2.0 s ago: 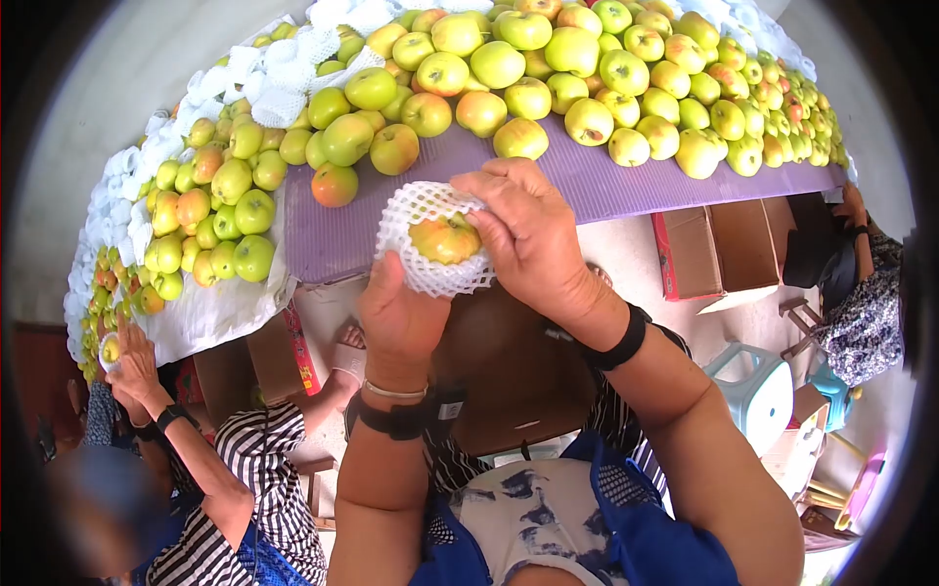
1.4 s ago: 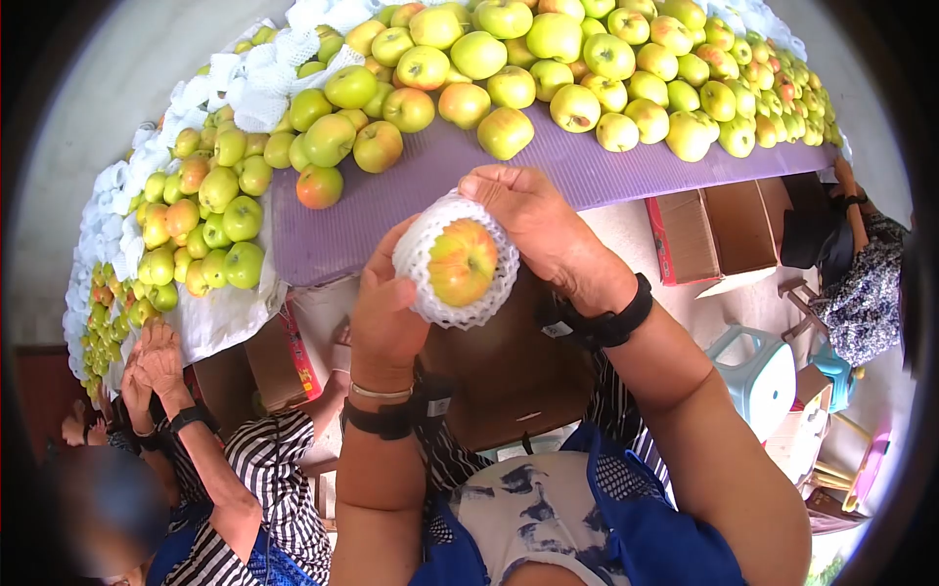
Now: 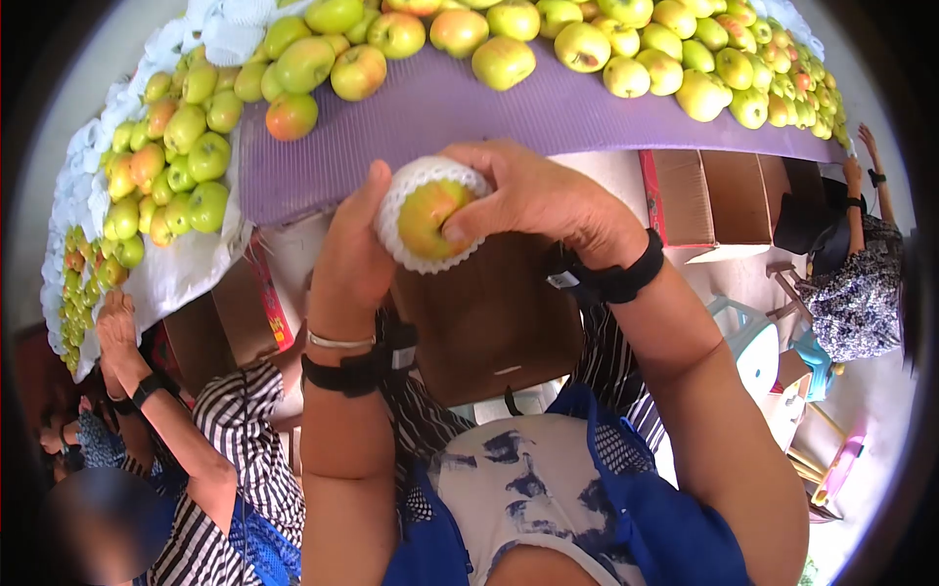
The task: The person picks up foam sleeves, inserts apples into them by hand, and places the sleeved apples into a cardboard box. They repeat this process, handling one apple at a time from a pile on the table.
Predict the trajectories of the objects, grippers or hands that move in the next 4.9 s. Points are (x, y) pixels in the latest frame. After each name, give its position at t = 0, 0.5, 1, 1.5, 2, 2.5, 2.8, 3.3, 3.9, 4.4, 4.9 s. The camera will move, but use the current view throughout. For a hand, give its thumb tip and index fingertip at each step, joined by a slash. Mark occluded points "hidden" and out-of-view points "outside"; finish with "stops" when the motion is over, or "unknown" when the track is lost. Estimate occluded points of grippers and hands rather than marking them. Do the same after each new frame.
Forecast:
red-yellow apple in white foam sleeve: (434, 215) (449, 268) (434, 258) (429, 248) (433, 256) stops
white foam net sleeve: hidden hidden hidden hidden (295, 4) (295, 4) (288, 9) (195, 125) (341, 211) (319, 251) (294, 346)
left hand: (364, 162)/(428, 171) (257, 215)/(298, 216) (234, 252)/(271, 243) (247, 246)/(279, 240) (271, 241)/(259, 218) (269, 219)/(278, 212) (261, 213)/(271, 206) (229, 211)/(229, 178) (304, 184)/(313, 151) (236, 224)/(276, 205) (127, 384)/(229, 399)
right hand: (448, 231)/(431, 199) (446, 264)/(448, 262) (432, 262)/(440, 251) (424, 252)/(432, 236) (418, 300)/(427, 284) outside outside (246, 84)/(236, 79) (371, 249)/(361, 226) (359, 292)/(366, 275) (364, 333)/(365, 299)

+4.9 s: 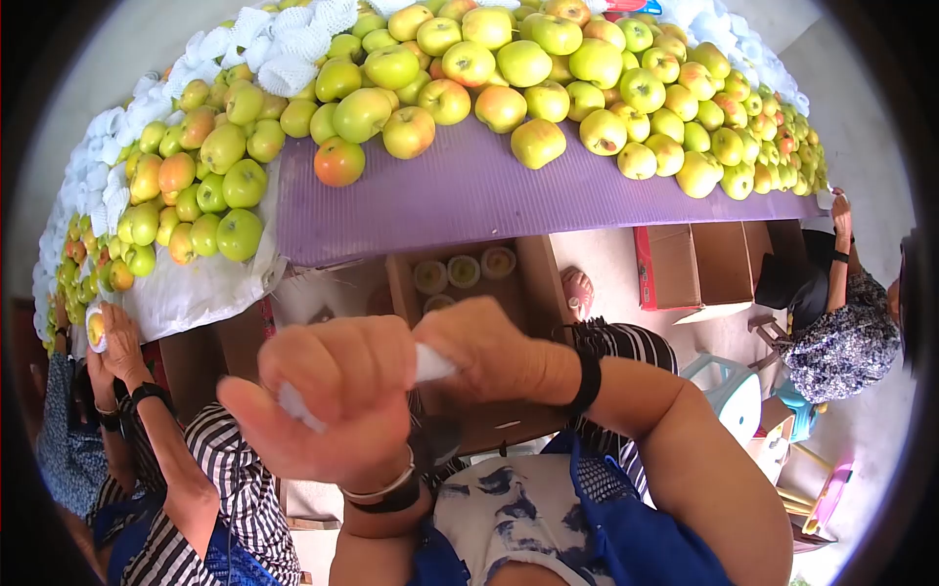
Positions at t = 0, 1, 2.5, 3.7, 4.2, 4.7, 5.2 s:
yellow-green apple: (538, 144) (538, 144) (534, 144) (523, 156) (510, 175) (451, 300) (473, 201)
white foam net sleeve: (367, 381) (439, 269) (378, 214) (404, 218) (415, 218) (386, 213) (441, 229)
left hand: (226, 397)/(330, 422) (368, 258)/(402, 243) (340, 236)/(343, 220) (369, 236)/(369, 219) (385, 234)/(378, 218) (383, 230)/(374, 232) (439, 247)/(428, 236)
right hand: (416, 376)/(422, 345) (474, 304)/(457, 297) (536, 155)/(559, 127) (568, 151)/(520, 134) (552, 164)/(503, 159) (490, 342)/(421, 249) (509, 220)/(454, 175)

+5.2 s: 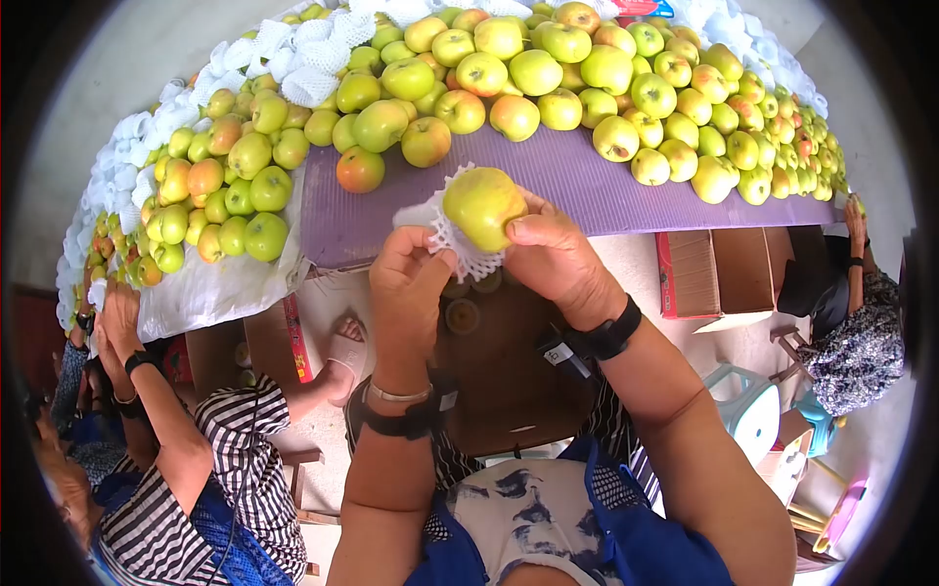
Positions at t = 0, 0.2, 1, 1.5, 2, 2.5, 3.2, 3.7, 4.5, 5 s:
yellow-green apple: (484, 208) (473, 218) (446, 235) (437, 240) (423, 245) (460, 249) (468, 250) (450, 233) (469, 250) (499, 263)
white foam net sleeve: (452, 234) (446, 232) (448, 218) (437, 219) (433, 225) (467, 241) (471, 243) (442, 233) (463, 250) (492, 262)
left hand: (451, 252)/(440, 241) (434, 246)/(424, 237) (441, 243)/(421, 207) (435, 250)/(403, 216) (425, 253)/(411, 206) (423, 238)/(450, 217) (465, 250)/(451, 217) (409, 247)/(427, 215) (413, 252)/(446, 207) (471, 289)/(466, 217)
right hand: (513, 226)/(464, 184) (483, 256)/(470, 186) (471, 253)/(478, 184) (481, 239)/(474, 216) (476, 237)/(489, 185) (502, 207)/(507, 203) (496, 220)/(492, 201) (449, 287)/(432, 254) (494, 232)/(495, 203) (517, 197)/(502, 208)

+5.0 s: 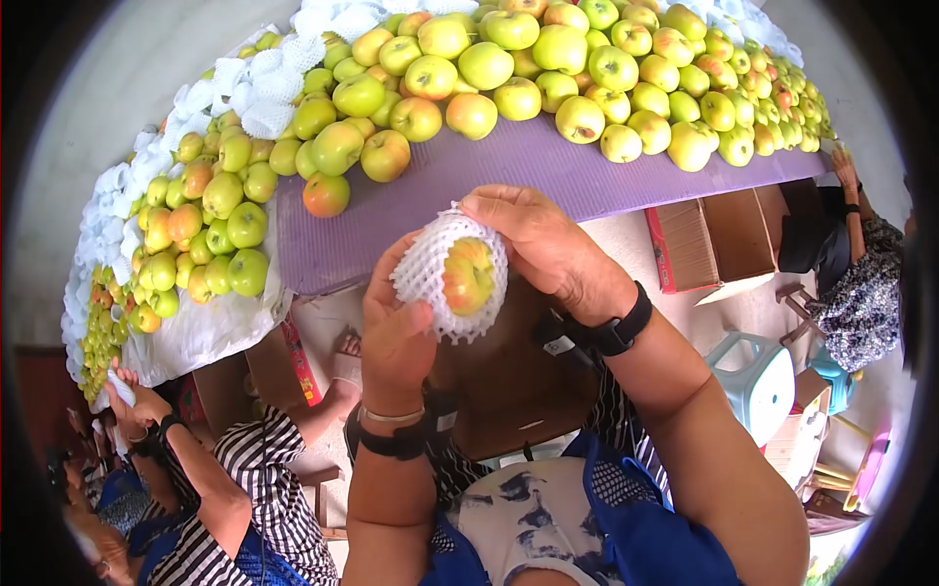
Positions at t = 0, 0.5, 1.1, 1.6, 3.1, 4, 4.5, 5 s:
yellow-green apple: (458, 274) (467, 265) (426, 252) (453, 275) (492, 310) stops
white foam net sleeve: (450, 274) (460, 265) (427, 252) (453, 275) (492, 310) stops
left hand: (426, 307)/(420, 232) (444, 297)/(426, 223) (371, 275)/(404, 219) (389, 262)/(428, 245) (292, 307)/(318, 292) (312, 298)/(328, 283) (292, 308)/(289, 298) (281, 299)/(283, 291)
right hand: (466, 204)/(455, 217) (487, 197)/(479, 209) (474, 225)/(462, 222) (469, 281)/(445, 259) (488, 313)/(496, 312) (485, 296)/(492, 296) (406, 351)/(417, 338) (245, 154)/(255, 141)

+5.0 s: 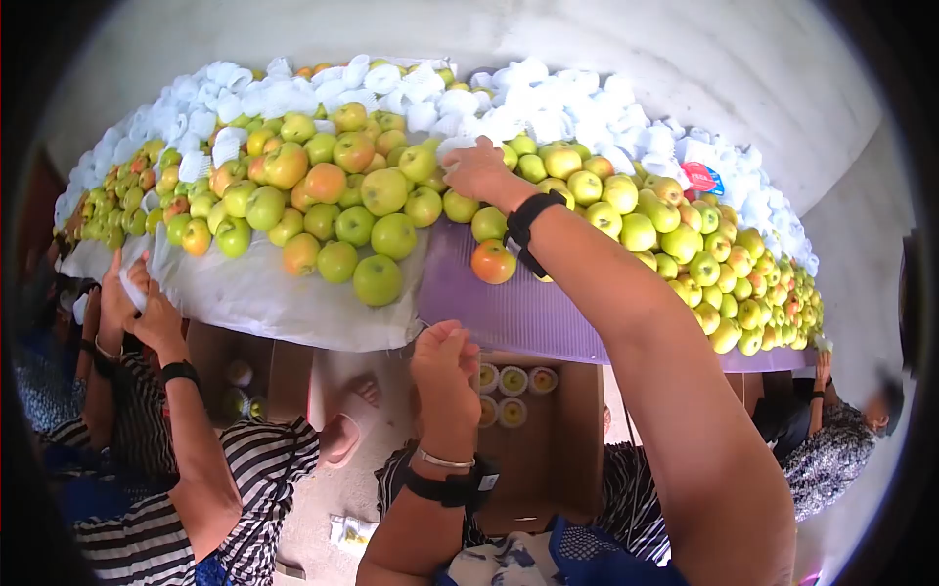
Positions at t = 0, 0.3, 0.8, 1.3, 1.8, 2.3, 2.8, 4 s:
white foam net sleeve: (455, 151) (465, 121) (564, 316) (572, 331) (584, 332) (600, 359) (604, 352) (598, 329)
left hand: (455, 331)/(455, 324) (456, 326)/(455, 317) (507, 328)/(522, 320) (563, 333)/(559, 324) (586, 351)/(590, 338) (583, 342)/(588, 333) (594, 345)/(599, 333) (584, 345)/(585, 339)
right hand: (449, 177)/(454, 172) (471, 137)/(473, 131) (601, 336)/(586, 317) (606, 344)/(601, 332) (612, 347)/(617, 329) (630, 335)/(619, 335) (636, 321)/(619, 322) (630, 328)/(629, 320)

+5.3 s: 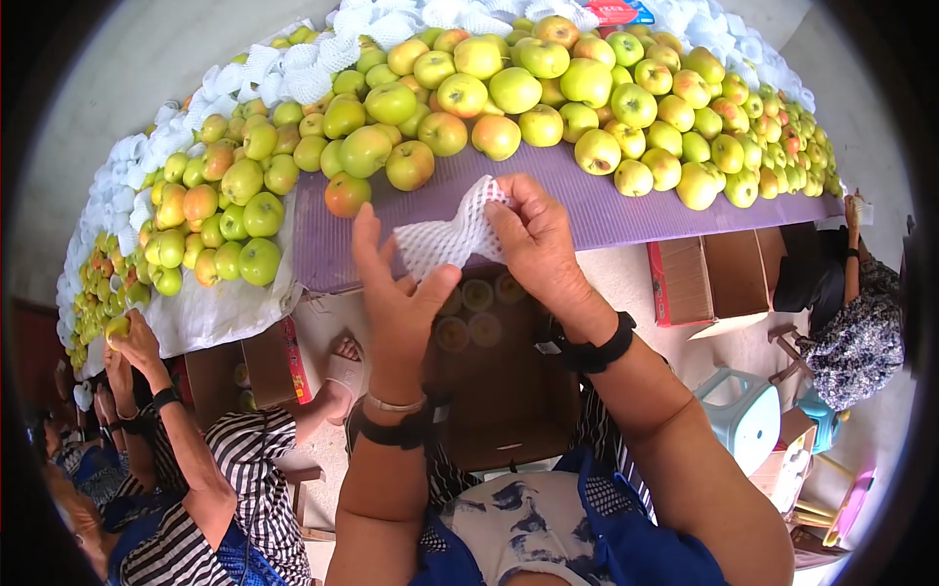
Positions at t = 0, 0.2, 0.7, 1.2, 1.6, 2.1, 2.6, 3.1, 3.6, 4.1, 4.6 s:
white foam net sleeve: (452, 234) (460, 251) (437, 280) (411, 271) (417, 308) (415, 339) (429, 330) (447, 286) (379, 253) (361, 257) (363, 264)
yellow-green apple with orange blush: (494, 135) (494, 135) (494, 135) (494, 135) (494, 135) (494, 135) (494, 135) (494, 135) (494, 135) (489, 147) (472, 167)
left hand: (436, 261)/(381, 216) (439, 264)/(422, 231) (401, 254)/(417, 243) (395, 256)/(393, 232) (368, 280)/(392, 285) (294, 332)/(363, 364) (295, 300)/(371, 311) (408, 278)/(423, 250) (333, 267)/(343, 255) (320, 269)/(328, 258) (320, 273)/(326, 264)
right hand: (489, 208)/(486, 202) (487, 209)/(487, 201) (463, 300)/(452, 216) (443, 299)/(441, 277) (412, 318)/(420, 300) (408, 330)/(434, 321) (432, 335)/(447, 323) (471, 294)/(484, 273) (496, 181)/(517, 134) (491, 166)/(508, 125) (464, 180)/(476, 137)

